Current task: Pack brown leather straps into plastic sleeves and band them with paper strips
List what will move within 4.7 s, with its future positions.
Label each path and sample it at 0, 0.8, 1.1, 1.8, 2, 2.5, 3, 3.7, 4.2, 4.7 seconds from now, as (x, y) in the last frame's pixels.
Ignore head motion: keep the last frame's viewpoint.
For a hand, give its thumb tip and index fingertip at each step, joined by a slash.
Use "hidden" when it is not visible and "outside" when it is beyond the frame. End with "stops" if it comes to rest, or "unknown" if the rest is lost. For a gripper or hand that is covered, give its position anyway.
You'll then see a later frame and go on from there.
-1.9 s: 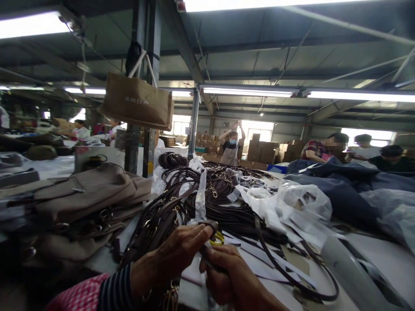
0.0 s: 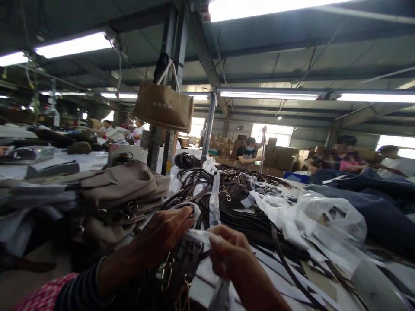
brown strap in plastic sleeve: (196, 226) (193, 191) (198, 231) (211, 169) (214, 166) (206, 154) (224, 184) (225, 235) (254, 257) (261, 283)
left hand: (196, 223)/(194, 225) (199, 177)/(202, 183) (199, 235)/(196, 239) (213, 150)/(218, 154) (210, 145)/(216, 146) (199, 136)/(212, 135) (228, 196)/(225, 197) (234, 264)/(228, 251) (255, 282)/(248, 275) (247, 290)/(250, 291)
right hand: (209, 237)/(207, 241) (189, 241)/(177, 253) (221, 226)/(218, 215) (202, 201)/(195, 206) (204, 205)/(201, 212) (216, 193)/(210, 201) (227, 221)/(210, 234) (245, 277)/(237, 249) (287, 278)/(285, 285) (276, 287)/(264, 279)

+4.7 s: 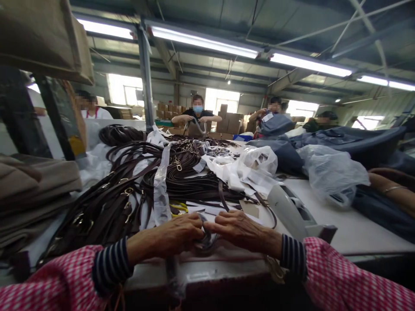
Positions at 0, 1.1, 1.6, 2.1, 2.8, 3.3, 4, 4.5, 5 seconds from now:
brown strap in plastic sleeve: (206, 235) (200, 221) (193, 229) (191, 229) (202, 222) (183, 219) (183, 219) (181, 217) (185, 218)
thin brown leather strap: (250, 216) (250, 216) (250, 216) (250, 216) (253, 230) (238, 214) stops
brown strap in plastic sleeve: (161, 190) (161, 208) (142, 220) (120, 219) stops
left hand: (194, 247)/(196, 247) (200, 238)/(201, 236) (187, 236)/(192, 224) unknown
right hand: (218, 232)/(208, 231) (206, 233)/(200, 236) (208, 230)/(205, 232) (207, 231)/(204, 231) (220, 214)/(215, 207) (239, 231)/(236, 234) (232, 225)/(230, 230) (229, 226)/(227, 233) (227, 224)/(227, 229)

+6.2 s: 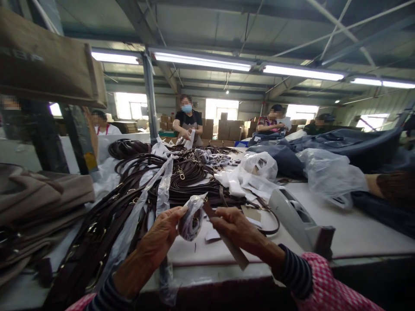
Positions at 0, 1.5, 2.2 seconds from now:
brown strap in plastic sleeve: (192, 218) (198, 229) (207, 226)
paper strip: (224, 235) (212, 249) (211, 239)
left hand: (190, 207)/(192, 217) (206, 217)/(198, 229) (206, 251)/(215, 242)
right hand: (213, 217)/(218, 226) (219, 248)/(206, 247) (214, 245)/(211, 249)

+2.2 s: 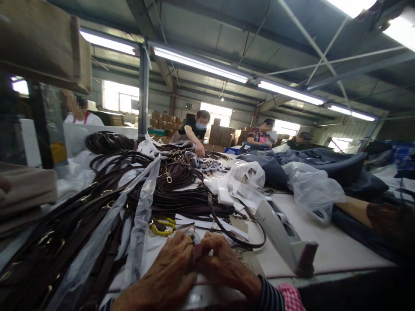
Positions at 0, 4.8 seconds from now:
left hand: (189, 268)/(200, 257) (193, 257)/(194, 255)

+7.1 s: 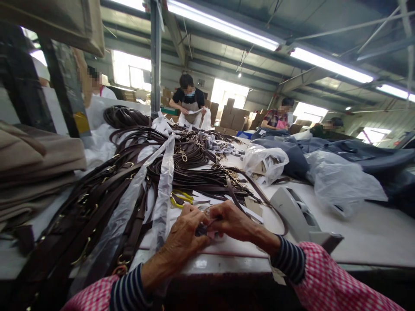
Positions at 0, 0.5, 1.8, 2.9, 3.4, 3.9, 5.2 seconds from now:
brown strap in plastic sleeve: (205, 221) (209, 225) (210, 223) (213, 203) (207, 203) (209, 203) (205, 200)
paper strip: (211, 232) (213, 231) (211, 238) (211, 206) (205, 205) (208, 206) (205, 203)
left hand: (210, 234)/(209, 227) (207, 243)/(220, 232) (209, 237)/(208, 237) (210, 213)/(208, 209) (203, 205)/(202, 206) (208, 207)/(202, 207) (206, 206)/(204, 211)
right hand: (211, 230)/(212, 233) (213, 228)/(212, 234) (224, 256)/(211, 236) (333, 218)/(333, 225) (339, 231)/(339, 232) (350, 244)/(352, 256) (209, 202)/(215, 215)

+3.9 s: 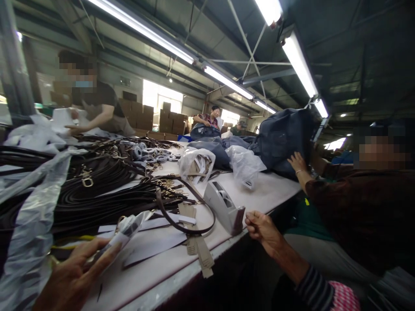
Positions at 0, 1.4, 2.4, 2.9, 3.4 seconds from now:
brown strap in plastic sleeve: (120, 236) (105, 238) outside hidden hidden
paper strip: (119, 241) (104, 243) hidden hidden hidden
left hand: (113, 244)/(113, 245) (106, 246)/(107, 253) outside unknown
right hand: (243, 213)/(247, 219) (106, 239)/(126, 249) unknown

